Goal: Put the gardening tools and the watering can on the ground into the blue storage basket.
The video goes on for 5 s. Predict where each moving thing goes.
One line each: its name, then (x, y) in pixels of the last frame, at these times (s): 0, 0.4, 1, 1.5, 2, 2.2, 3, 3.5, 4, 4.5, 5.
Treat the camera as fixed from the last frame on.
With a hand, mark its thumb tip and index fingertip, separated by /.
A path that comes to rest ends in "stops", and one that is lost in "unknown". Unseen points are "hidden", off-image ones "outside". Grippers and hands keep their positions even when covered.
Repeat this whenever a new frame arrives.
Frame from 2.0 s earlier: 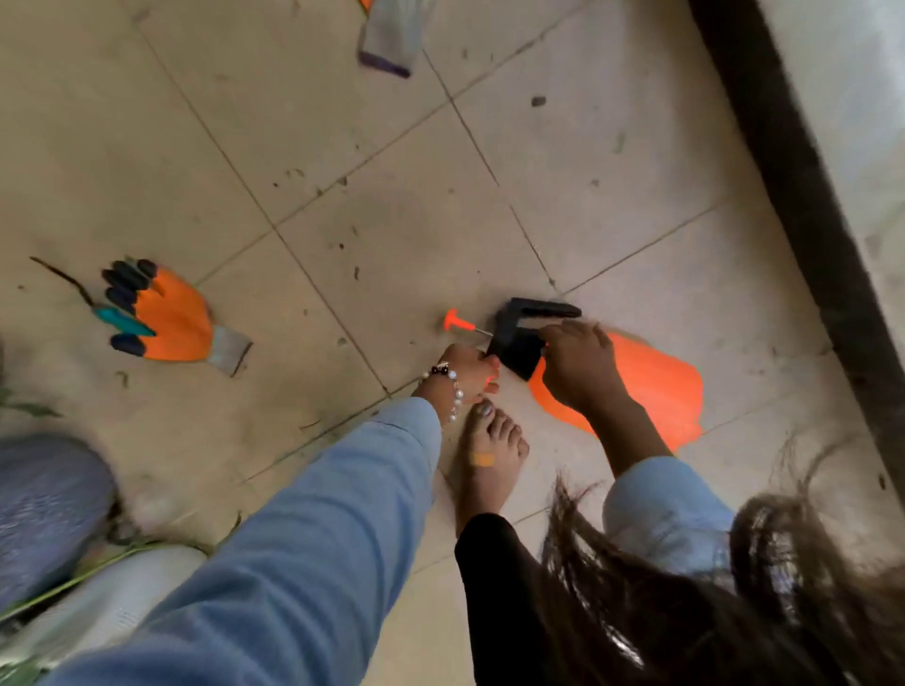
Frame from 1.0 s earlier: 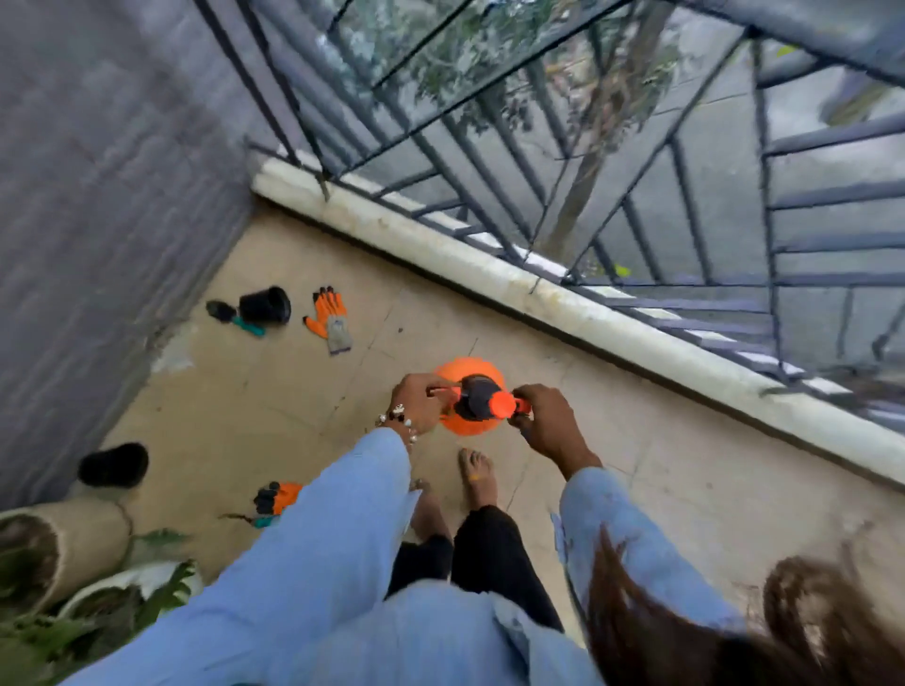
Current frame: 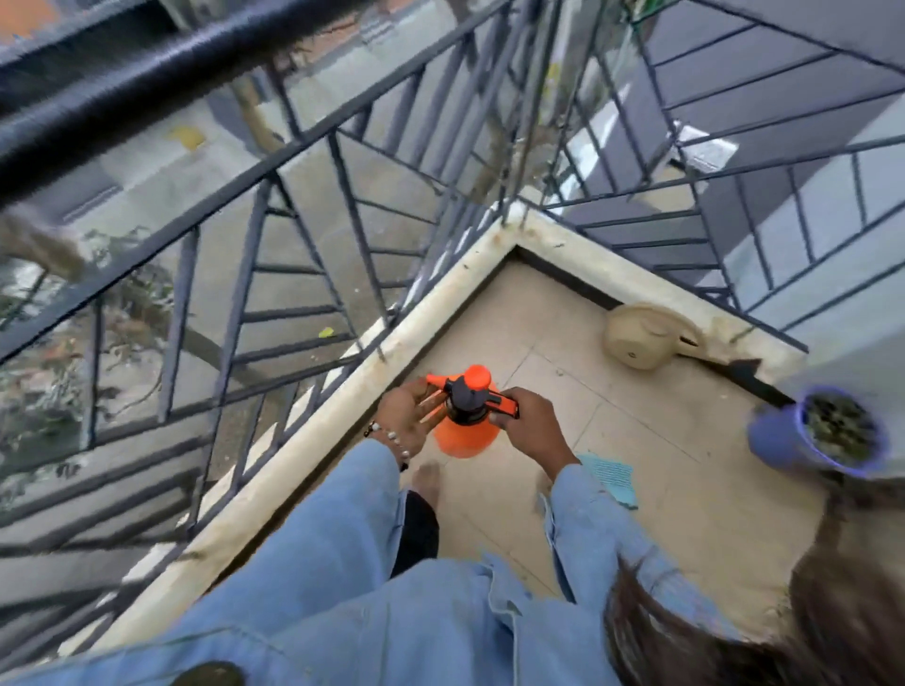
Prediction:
orange pump spray bottle: (467, 414) (538, 338) (603, 293) (592, 301) (587, 309) (590, 304) stops
light blue plastic basket: (608, 480) (608, 480) (608, 480) (608, 480) (608, 480) (608, 480) (608, 480) (608, 480) (608, 480) (598, 480) (590, 454)
left hand: (432, 380)/(443, 374) (534, 268)/(545, 265) (626, 219)/(636, 215) (603, 251)/(598, 248) (590, 271)/(585, 266) (594, 268)/(586, 262) (624, 297)/(627, 301) (598, 374)/(604, 377) (594, 465)/(588, 458) (560, 510)/(549, 484) (544, 465)/(529, 442)
right hand: (496, 415)/(500, 403) (569, 318)/(579, 313) (652, 262)/(655, 257) (630, 282)/(627, 277) (620, 294)/(620, 287) (626, 289)/(626, 277) (690, 354)/(684, 345) (695, 488)/(692, 478) (687, 516)/(682, 510) (630, 524)/(640, 505) (626, 465)/(626, 448)

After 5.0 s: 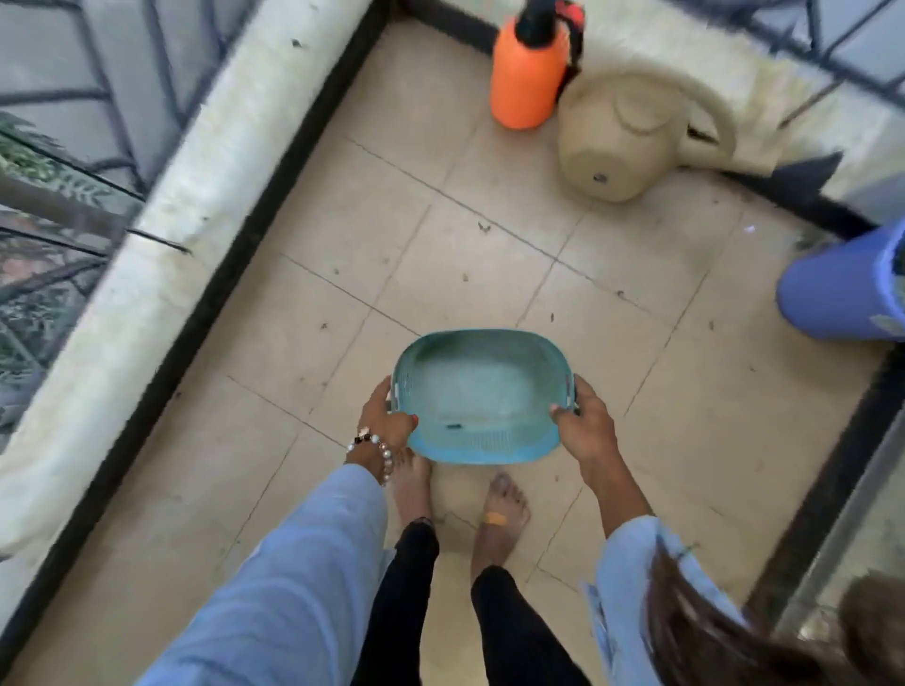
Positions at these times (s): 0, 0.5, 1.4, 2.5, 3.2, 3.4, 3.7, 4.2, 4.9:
light blue plastic basket: (484, 396) (308, 277) (275, 254) (284, 240) stops
left hand: (406, 423)/(389, 378) (234, 349)/(225, 311) (251, 300)/(223, 294) outside outside outside outside outside outside
right hand: (550, 406)/(555, 368) (359, 233)/(354, 192) (299, 220)/(291, 189) outside outside outside outside outside outside

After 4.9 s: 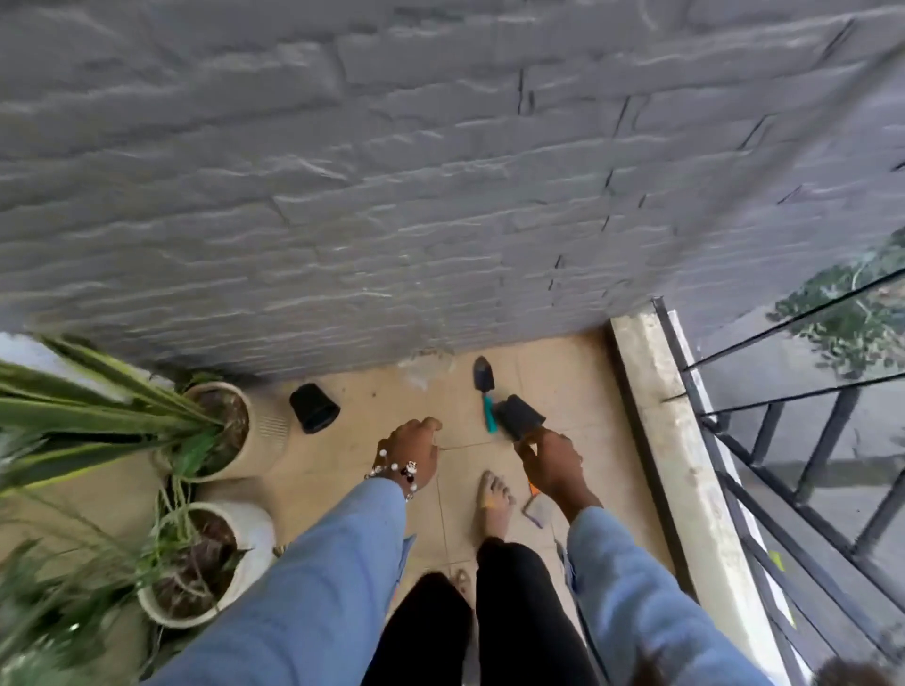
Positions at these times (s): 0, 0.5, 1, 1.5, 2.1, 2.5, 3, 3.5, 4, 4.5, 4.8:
trowel with teal handle: (486, 393) (486, 393) (486, 388) (472, 381) (559, 435) outside outside outside hidden outside outside
left hand: (432, 443)/(438, 421) (457, 413)/(458, 404) (455, 401)/(453, 395) (457, 374)/(443, 379) (544, 393)/(543, 380) outside outside outside outside outside outside
right hand: (520, 443)/(520, 436) (495, 417)/(497, 414) (483, 405)/(485, 399) (474, 391)/(478, 393) (587, 502)/(601, 491) outside outside unknown

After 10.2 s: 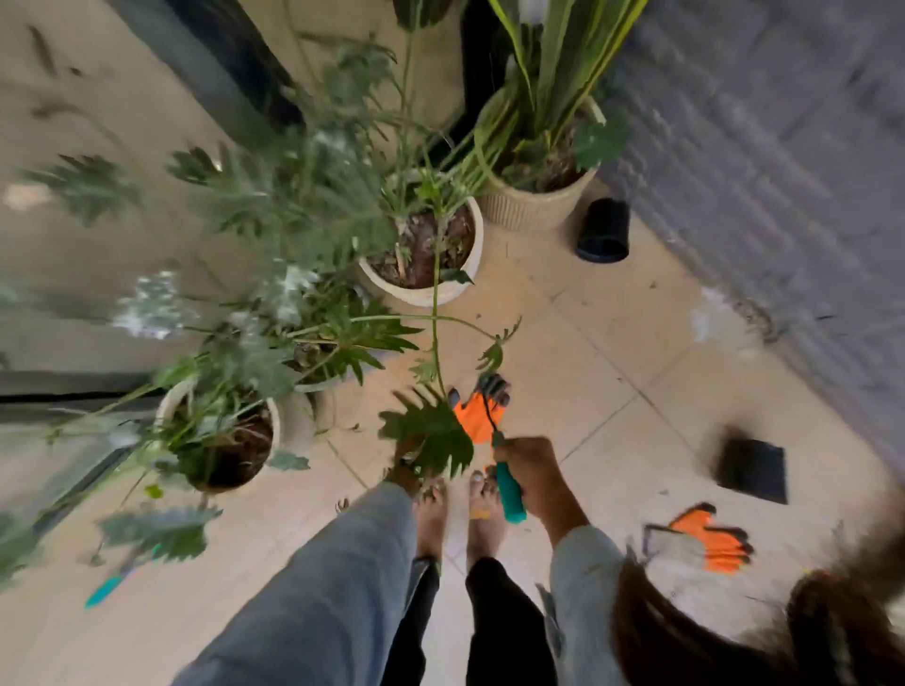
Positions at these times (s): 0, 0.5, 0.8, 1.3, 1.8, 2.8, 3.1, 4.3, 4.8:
thin weeder with teal handle: hidden (335, 630) outside outside outside outside outside outside outside

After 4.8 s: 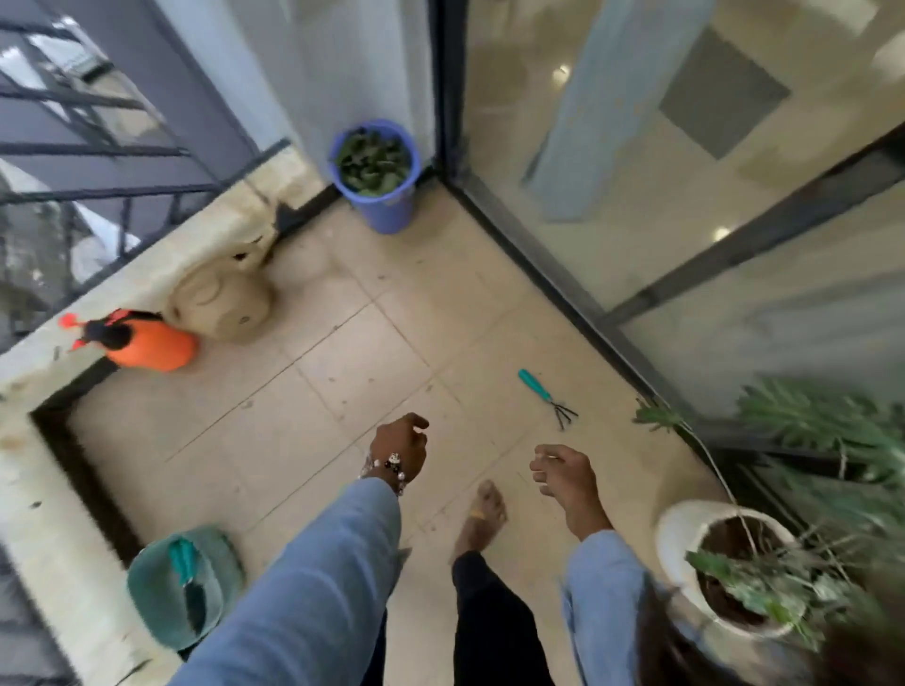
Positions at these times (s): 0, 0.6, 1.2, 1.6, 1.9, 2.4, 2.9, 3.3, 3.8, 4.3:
three-pronged hand rake with teal handle: (547, 397) (547, 397) (548, 416) (545, 433) (517, 442) (231, 536) outside (96, 645) (198, 589) (196, 594)
left hand: (418, 440)/(428, 428) (509, 387)/(511, 376) (520, 375)/(521, 371) (527, 373)/(533, 376) (464, 404)/(467, 401) (165, 567)/(175, 571) outside outside (196, 630)/(195, 627) (186, 634)/(186, 638)
right hand: (542, 463)/(532, 456) (552, 411)/(547, 414) (554, 401)/(550, 401) (537, 416)/(531, 409) (516, 472)/(503, 443) (248, 551)/(251, 531) (9, 681)/(9, 667) (86, 622)/(81, 624) (195, 570)/(191, 576) (176, 578)/(171, 584)

